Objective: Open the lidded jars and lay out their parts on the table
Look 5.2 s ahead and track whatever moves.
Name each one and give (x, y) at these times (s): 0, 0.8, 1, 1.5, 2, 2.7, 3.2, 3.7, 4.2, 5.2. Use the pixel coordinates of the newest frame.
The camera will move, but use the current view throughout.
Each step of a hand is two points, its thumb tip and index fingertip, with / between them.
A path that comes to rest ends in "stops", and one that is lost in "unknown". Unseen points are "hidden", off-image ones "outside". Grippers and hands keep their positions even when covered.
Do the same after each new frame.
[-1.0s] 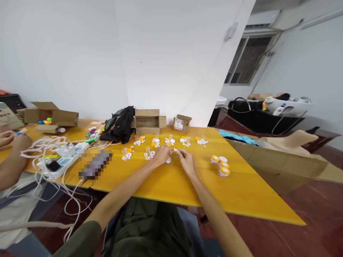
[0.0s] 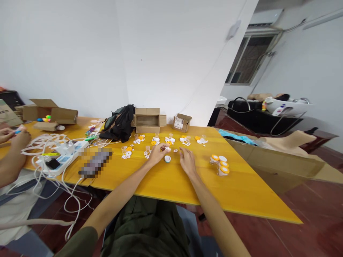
white round lid insert: (168, 158) (168, 158) (168, 158) (168, 158) (168, 158) (168, 158) (168, 158) (168, 158) (170, 156) (182, 148)
small white plastic wheel: (167, 148) (170, 151) (171, 151) (173, 151) (173, 151) (176, 154) stops
left hand: (169, 151)/(170, 149) (172, 153)/(173, 151) (175, 154)/(175, 152) (176, 154)/(176, 151) (172, 152)/(175, 151) (167, 153)/(169, 155) (167, 152)/(170, 152) (164, 150)/(169, 149) (162, 155)/(170, 151) (168, 160)/(171, 160)
right hand: (178, 152)/(175, 149) (172, 150)/(171, 155) (173, 150)/(174, 157) (175, 149)/(175, 157) (175, 148)/(174, 156) (177, 154)/(174, 155) (176, 153)/(173, 154) (167, 160)/(165, 158) (168, 157)/(166, 156) (184, 145)/(182, 149)

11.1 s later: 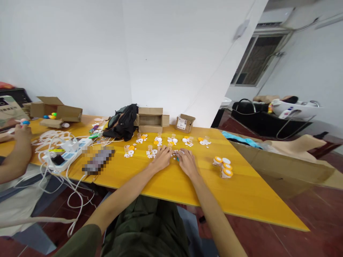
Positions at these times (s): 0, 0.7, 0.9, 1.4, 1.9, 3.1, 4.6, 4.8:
clear plastic jar: (217, 163) (217, 163) (217, 163) (217, 163) (217, 163) hidden (183, 167) (180, 167)
orange lid with white inner parts: (218, 159) (218, 159) (218, 159) (218, 159) (218, 159) hidden (181, 165) (176, 165)
left hand: (168, 156)/(173, 155) (169, 156)/(171, 153) (168, 156)/(170, 153) (168, 157)/(171, 155) (167, 156)/(171, 156) (173, 155)/(177, 156) (180, 166)/(182, 165) (176, 168)/(177, 166)
right hand: (179, 155)/(173, 153) (178, 153)/(171, 151) (176, 151)/(166, 144) (177, 150)/(169, 147) (176, 156)/(174, 153) (213, 162)/(208, 157) (180, 168)/(181, 166) (175, 168)/(177, 167)

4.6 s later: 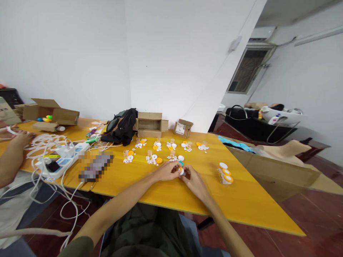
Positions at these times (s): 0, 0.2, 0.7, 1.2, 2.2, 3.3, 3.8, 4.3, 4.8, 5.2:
clear plastic jar: (183, 173) (180, 172) (176, 171) stops
orange lid with white inner parts: (181, 171) (177, 170) (172, 169) stops
left hand: (180, 172)/(182, 170) (176, 174)/(177, 172) (175, 172)/(172, 170) (176, 170)/(173, 169) (176, 170)/(172, 171) (176, 175)/(174, 166) (175, 173)/(173, 168) stops
right hand: (180, 174)/(181, 172) (175, 174)/(177, 172) (171, 173)/(173, 171) stops

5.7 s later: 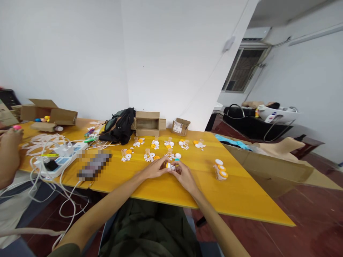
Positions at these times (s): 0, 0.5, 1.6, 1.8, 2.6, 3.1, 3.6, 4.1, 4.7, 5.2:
clear plastic jar: (173, 167) (173, 167) (172, 167) (172, 167) (171, 166) (171, 168) (172, 167) (172, 168) (171, 164) (179, 162)
left hand: (172, 170)/(171, 165) (172, 168)/(170, 167) (172, 171)/(170, 167) (172, 168)/(169, 169) (172, 167)/(168, 168) (172, 168)/(167, 169) (172, 170)/(168, 167) (172, 168)/(166, 170) (169, 166)/(168, 162) (168, 168)/(167, 165)
right hand: (169, 169)/(170, 167) (169, 169)/(170, 167) (168, 169)/(170, 167) (168, 169)/(170, 167) (169, 168)/(169, 167) (169, 171)/(167, 169) (170, 170)/(168, 169) (170, 171)/(168, 170) (171, 169)/(169, 165) (178, 164)/(176, 161)

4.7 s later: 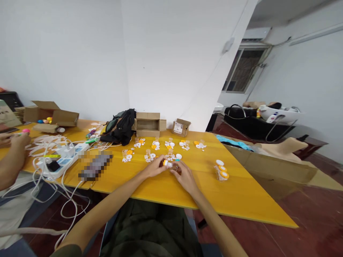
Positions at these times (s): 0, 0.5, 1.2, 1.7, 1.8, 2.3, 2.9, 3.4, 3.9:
clear plastic jar: (172, 165) (179, 163) (194, 155) stops
left hand: (170, 166)/(168, 163) (169, 169)/(167, 165) (167, 172)/(168, 167) (167, 171)/(171, 169) (167, 171)/(171, 170) (170, 167)/(170, 164) (170, 165)/(170, 163) (167, 165)/(169, 168) (165, 165)/(171, 168)
right hand: (171, 170)/(170, 166) (178, 165)/(177, 162) (194, 158)/(194, 154) (192, 156)/(193, 149) (193, 157)/(195, 150) (174, 162)/(174, 163) (170, 162)/(170, 162) (169, 162)/(167, 164) (169, 161)/(167, 164)

